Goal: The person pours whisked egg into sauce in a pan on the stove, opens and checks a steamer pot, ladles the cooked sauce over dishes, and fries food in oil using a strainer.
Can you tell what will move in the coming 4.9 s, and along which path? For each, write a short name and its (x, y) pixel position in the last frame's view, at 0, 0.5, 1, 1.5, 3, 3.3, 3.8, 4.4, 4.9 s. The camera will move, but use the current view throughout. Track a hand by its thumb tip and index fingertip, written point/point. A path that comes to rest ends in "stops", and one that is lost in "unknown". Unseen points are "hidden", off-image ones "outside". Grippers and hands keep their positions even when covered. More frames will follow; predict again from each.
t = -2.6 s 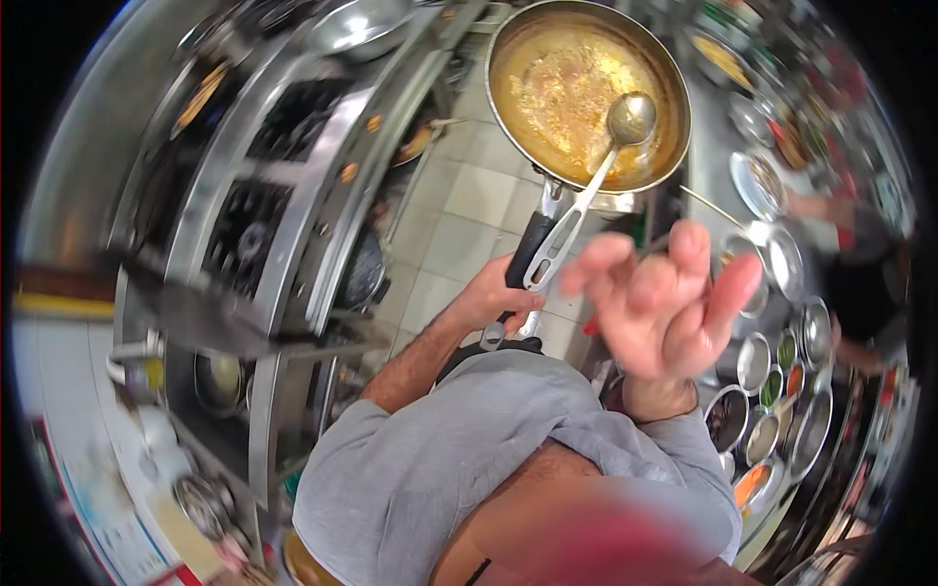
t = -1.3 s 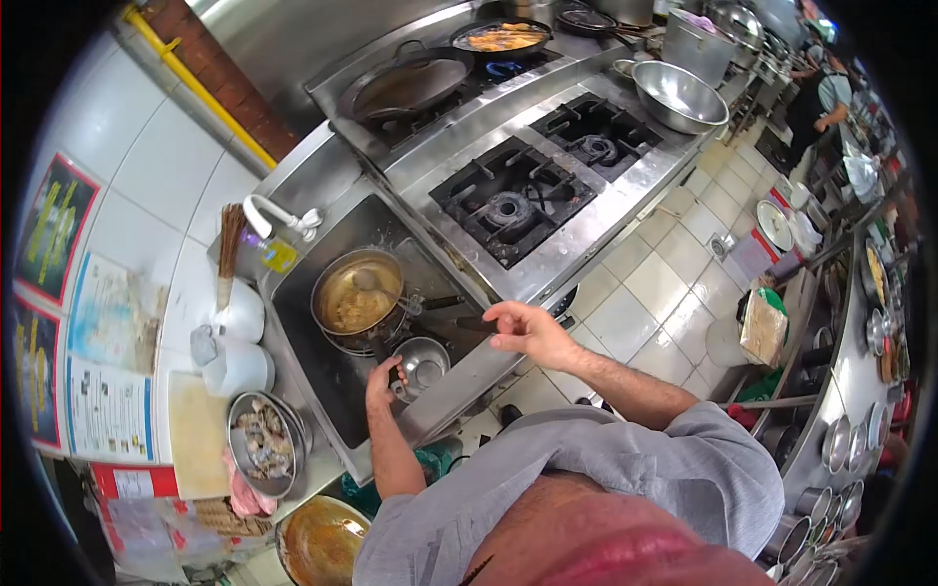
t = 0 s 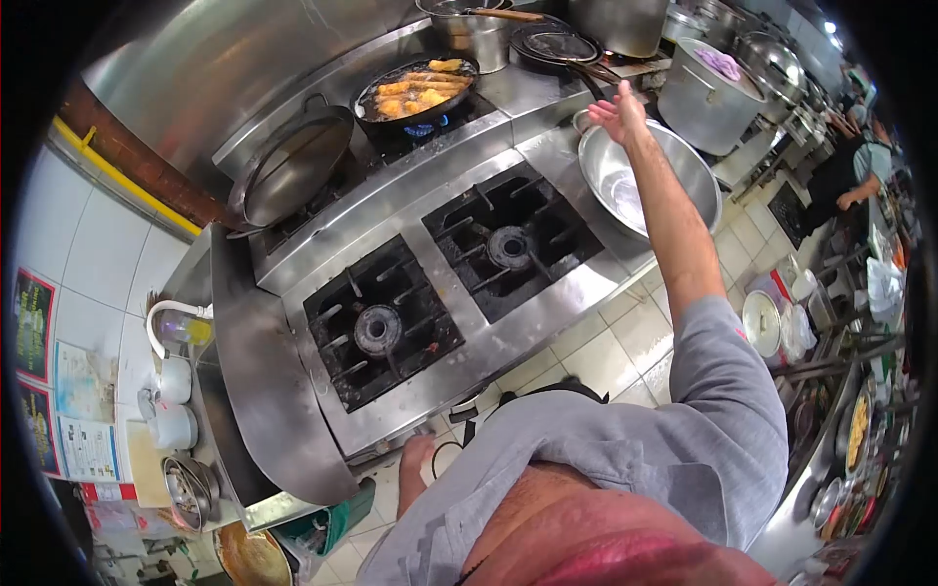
mesh strainer with metal handle: (557, 44) (560, 42) (451, 56) (439, 41) (419, 86) stops
batch of fried rolls and battered pieces: (418, 89) (418, 89) (418, 89) (418, 89) (398, 100) (394, 97) stops
left hand: (431, 440)/(431, 442) (499, 442)/(497, 443) (504, 432)/(505, 433) (528, 458)/(526, 457) (526, 435)/(519, 437) (533, 432)/(525, 434) (540, 446)/(532, 448) (543, 437)/(537, 433) (500, 401)/(489, 391)
right hand: (622, 81)/(612, 96) (584, 58)/(583, 56) (599, 108)/(578, 91) (530, 58)/(517, 54) (522, 71)/(508, 71) (508, 81)/(501, 77) (520, 71)/(508, 71) (507, 81)/(512, 81) (503, 84)/(508, 83)

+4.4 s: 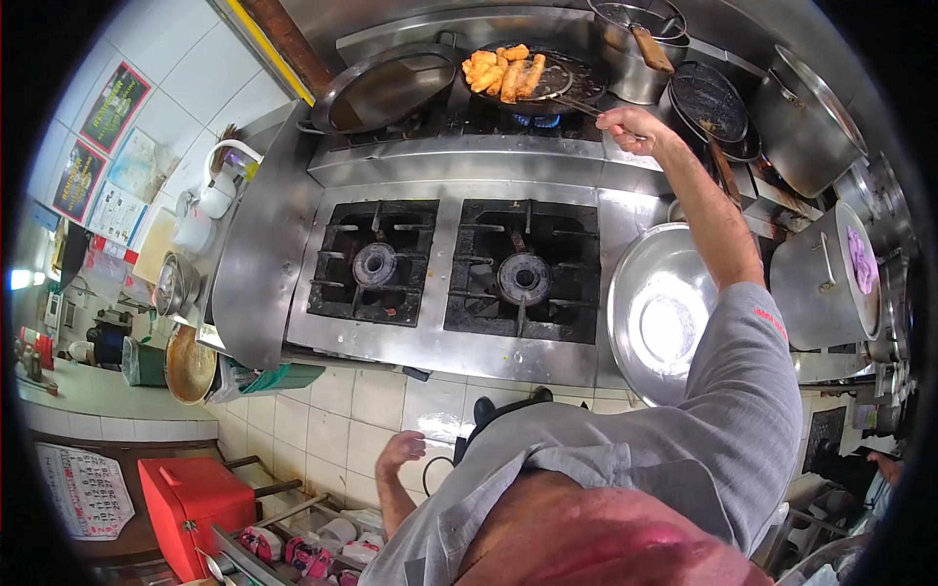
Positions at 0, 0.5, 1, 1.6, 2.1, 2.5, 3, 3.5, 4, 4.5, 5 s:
mesh strainer with metal handle: (528, 78) (525, 76) (511, 69) (511, 58) (524, 50) (544, 60) (547, 67) (558, 75) (577, 96) (690, 171) (750, 141)
batch of fried rolls and battered pieces: (504, 73) (502, 71) (493, 65) (493, 56) (503, 46) (521, 52) (522, 58) (532, 63) (552, 76) (665, 139) (735, 115)
left hand: (419, 444)/(421, 437) (374, 395)/(376, 382) (419, 85)/(419, 81) (469, 54)/(459, 49) (480, 39)/(473, 40) (491, 33)/(486, 35) (475, 35)/(467, 40) (459, 87)/(451, 79) (397, 231)/(392, 209) (352, 312)/(350, 301) (486, 427)/(483, 421)
right hand: (601, 122)/(607, 125) (594, 123)/(601, 125) (583, 125)/(586, 123) (580, 128)/(582, 125) (587, 134)/(590, 126) (599, 149)/(603, 141) (600, 162)/(606, 153) (604, 169)/(611, 159) (629, 209)/(635, 199) (711, 283)/(715, 279) (767, 216)/(770, 219)

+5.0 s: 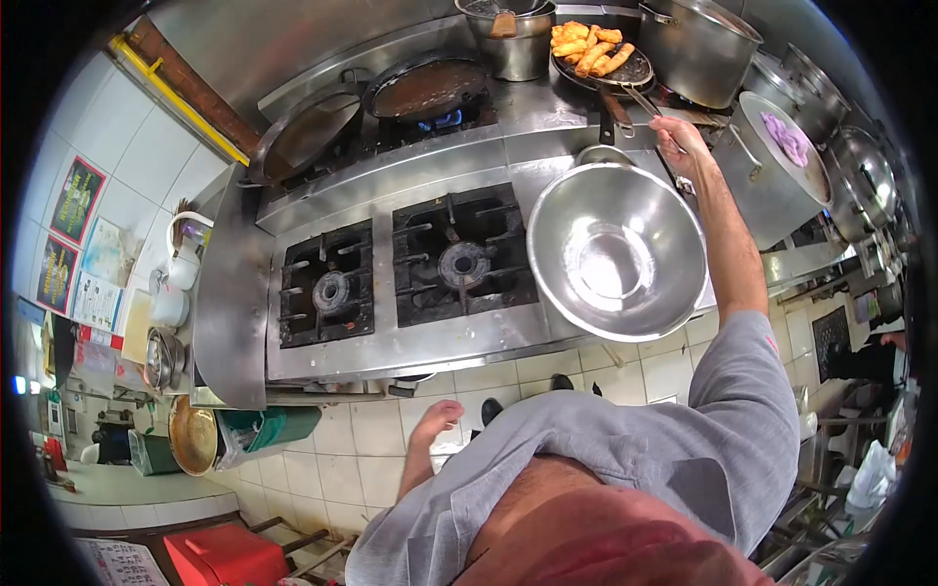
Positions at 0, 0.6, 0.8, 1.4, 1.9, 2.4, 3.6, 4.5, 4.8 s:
mesh strainer with metal handle: (610, 63) (616, 68) (616, 68) (612, 67) (611, 65) (611, 65) (654, 67) (576, 419) outside
batch of fried rolls and battered pieces: (591, 48) (607, 55) (606, 55) (599, 56) (599, 54) (599, 55) (652, 55) (604, 585) outside
left hand: (461, 409)/(459, 406) (534, 365)/(509, 362) (539, 359)/(517, 357) (531, 351)/(524, 345) (512, 351)/(502, 343) (512, 349)/(505, 343) (466, 433)/(444, 440) (493, 585)/outside outside
right hand: (652, 122)/(658, 124) (643, 118)/(647, 122) (640, 118)/(642, 120) (636, 115)/(646, 120) (637, 113)/(648, 118) (638, 116)/(644, 119) (684, 129)/(703, 139) (720, 396)/(717, 389) (560, 581)/(558, 577)

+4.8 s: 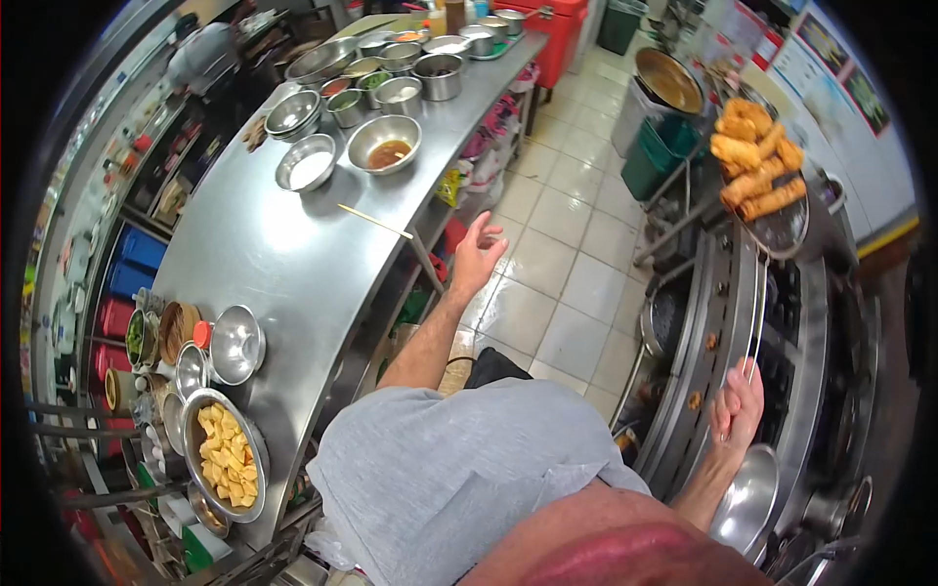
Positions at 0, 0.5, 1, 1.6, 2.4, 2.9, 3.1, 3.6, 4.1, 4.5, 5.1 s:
mesh strainer with metal handle: (768, 198) outside (355, 13) (333, 22) outside (749, 79) (857, 235) (868, 427) (863, 399) (866, 386) (874, 429)
batch of fried rolls and battered pieces: (758, 158) outside (340, 19) (318, 46) (323, 51) (323, 51) hidden hidden hidden hidden hidden
left hand: (505, 243)/(488, 216) (372, 249)/(355, 239) (337, 48)/(374, 36) outside outside (689, 19)/(707, 33) (771, 119)/(812, 155) (775, 164)/(776, 157) (798, 180)/(800, 161) stops
right hand: (738, 370)/(742, 370) (506, 71)/(519, 71) (385, 49)/(393, 46) (384, 38)/(387, 41) (404, 31)/(406, 31) (740, 169)/(739, 168) (820, 302)/(818, 301) (838, 446)/(839, 453) (844, 426)/(844, 425) (846, 417)/(844, 422) (837, 452)/(840, 460)

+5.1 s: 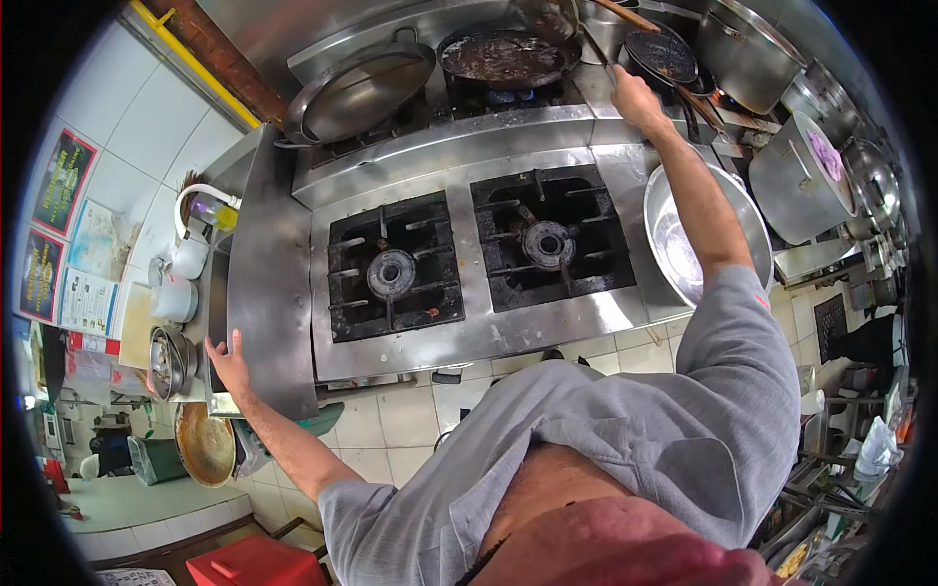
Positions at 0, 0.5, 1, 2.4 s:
mesh strainer with metal handle: (548, 15) (520, 48) (498, 55) (489, 58)
left hand: (236, 331)/(207, 337) (237, 329)/(206, 338) (237, 332)/(207, 338) (271, 341)/(273, 348)
right hand: (615, 93)/(617, 79) (573, 89)/(582, 94) (566, 101)/(577, 103) (561, 94)/(576, 96)

